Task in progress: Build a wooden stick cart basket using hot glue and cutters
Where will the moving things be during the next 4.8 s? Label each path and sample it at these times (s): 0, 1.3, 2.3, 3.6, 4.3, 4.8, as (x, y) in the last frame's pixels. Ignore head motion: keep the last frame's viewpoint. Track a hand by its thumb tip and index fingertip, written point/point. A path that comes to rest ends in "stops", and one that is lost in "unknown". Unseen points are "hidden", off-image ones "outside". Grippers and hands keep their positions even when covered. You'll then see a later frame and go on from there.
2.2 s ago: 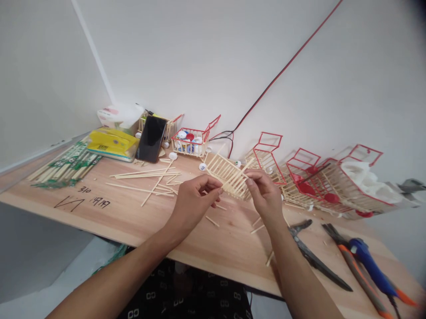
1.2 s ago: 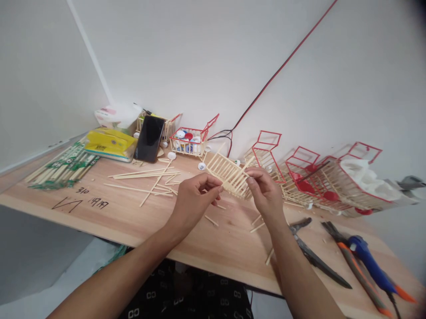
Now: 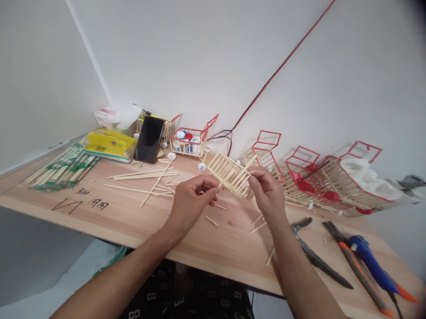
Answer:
black cutters: (307, 249) (307, 249) (307, 249) (300, 239) (404, 241) (315, 218)
short wooden stick: (220, 186) (203, 161) (203, 161) (213, 167) (261, 183) (277, 188)
left hand: (219, 188)/(218, 188) (207, 174)/(203, 173) (202, 171)/(198, 171) (211, 179)/(206, 173) (256, 197)/(246, 190) (281, 202)/(266, 198)
right hand: (250, 178)/(246, 177) (250, 179)/(246, 178) (245, 181)/(240, 180) (313, 254)/(309, 249) (392, 252)/(354, 232) (295, 225)/(282, 212)

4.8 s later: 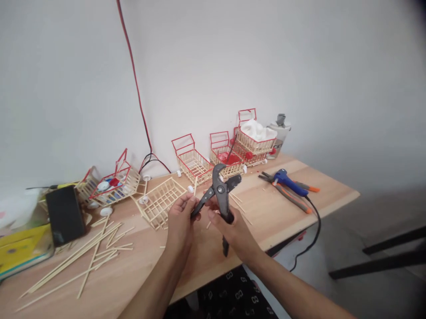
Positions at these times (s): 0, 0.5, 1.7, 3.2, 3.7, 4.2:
black cutters: (220, 195) (240, 194) (184, 232) stops
short wooden stick: (196, 186) (190, 187) (167, 213) (167, 218) stops
left hand: (200, 197)/(196, 198) (188, 197)/(186, 199) (160, 227)/(165, 222) (162, 221)/(166, 224) stops
right hand: (207, 212)/(204, 205) (226, 209)/(216, 213) (179, 247)/(187, 259) (176, 248)/(187, 255) (174, 249)/(179, 249) (178, 248)/(191, 255)

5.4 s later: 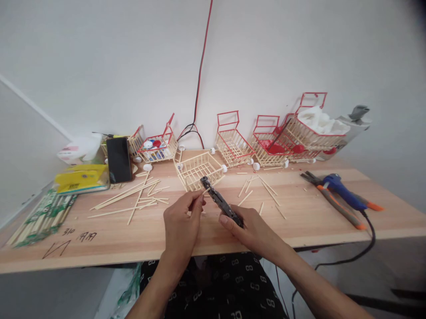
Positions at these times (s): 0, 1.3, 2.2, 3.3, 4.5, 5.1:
black cutters: (222, 203) (223, 205) (230, 206) (235, 207) stops
short wooden stick: (209, 190) (212, 192) (216, 195) (224, 198) stops
left hand: (200, 198)/(206, 195) (202, 201)/(208, 195) (208, 203)/(216, 199) (217, 209)/(222, 212) (218, 211)/(219, 210) (218, 210)/(219, 210)
right hand: (218, 217)/(228, 227) (221, 220)/(227, 228) (227, 223)/(238, 234) (232, 221)/(255, 234) (233, 219)/(255, 229) (235, 218)/(257, 227)

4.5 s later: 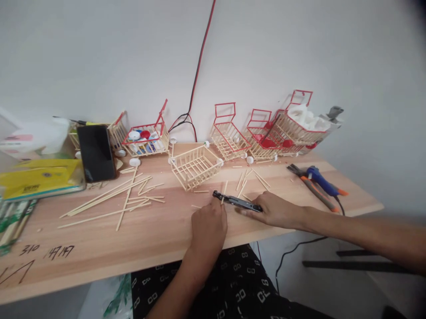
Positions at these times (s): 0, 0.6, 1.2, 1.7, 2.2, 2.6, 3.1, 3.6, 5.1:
black cutters: (236, 201) (237, 201) (236, 200) (236, 200) (235, 202) (235, 201) (235, 202) (253, 174) (249, 150)
short wooden stick: (224, 192) (225, 193) (224, 192) (222, 190) (220, 191) (220, 191) (220, 191) (218, 201) (167, 169)
left hand: (220, 207)/(218, 205) (220, 206)/(218, 205) (219, 205)/(218, 205) (217, 205)/(218, 210) (214, 206)/(215, 211) (215, 206)/(216, 211) (216, 206)/(216, 211) (217, 205)/(215, 211) (172, 173)/(170, 173)
right hand: (237, 213)/(255, 220) (238, 212)/(257, 218) (238, 210)/(257, 218) (237, 212)/(256, 217) (238, 215)/(256, 219) (240, 218)/(253, 222) (238, 213)/(255, 221) (257, 190)/(266, 200) (242, 159)/(238, 166)

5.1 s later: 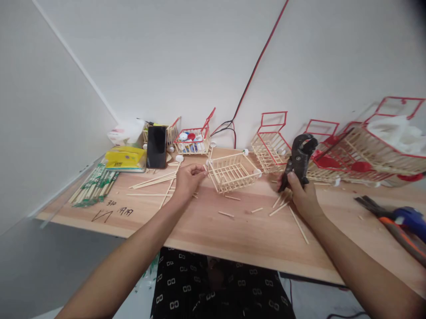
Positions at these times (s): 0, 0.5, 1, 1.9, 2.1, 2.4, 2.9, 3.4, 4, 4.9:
black cutters: (298, 164) (292, 163) (290, 164) (290, 164) (290, 163) (290, 163) (293, 157) (282, 183) (298, 186) (297, 197)
short wooden stick: (205, 167) (208, 169) (209, 169) (209, 169) (209, 168) (208, 167) (205, 159) (270, 174) (288, 175) (284, 182)
left hand: (209, 172)/(207, 171) (210, 172)/(211, 172) (210, 172)/(212, 171) (210, 172)/(212, 172) (209, 173)/(212, 172) (210, 173)/(212, 173) (206, 163)/(208, 163) (271, 176)/(269, 182) (287, 178)/(285, 183) (283, 186)/(286, 189)
right hand: (287, 173)/(280, 179) (282, 173)/(278, 180) (281, 174)/(277, 183) (281, 176)/(277, 181) (280, 176)/(276, 182) (280, 176)/(275, 182) (292, 172)/(276, 179) (302, 202)/(279, 207) (314, 205)/(296, 210) (300, 213)/(311, 220)

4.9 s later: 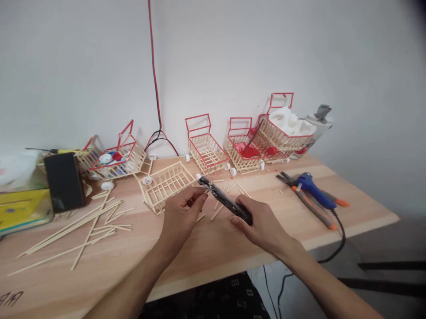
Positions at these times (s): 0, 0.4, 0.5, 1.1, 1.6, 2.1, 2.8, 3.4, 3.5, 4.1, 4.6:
short wooden stick: (206, 191) (207, 192) (207, 192) (208, 193) (205, 191) (208, 189) (202, 186) (197, 191) (197, 191) (203, 189) (202, 189)
right hand: (226, 217)/(239, 218) (226, 215)/(241, 220) (226, 214)/(242, 220) (227, 211)/(241, 217) (224, 208)/(237, 213) (227, 206)/(239, 214) (226, 206)/(232, 212) (224, 210)/(241, 201) (224, 211)/(242, 203) (229, 209)/(239, 214) (228, 213)/(246, 219)

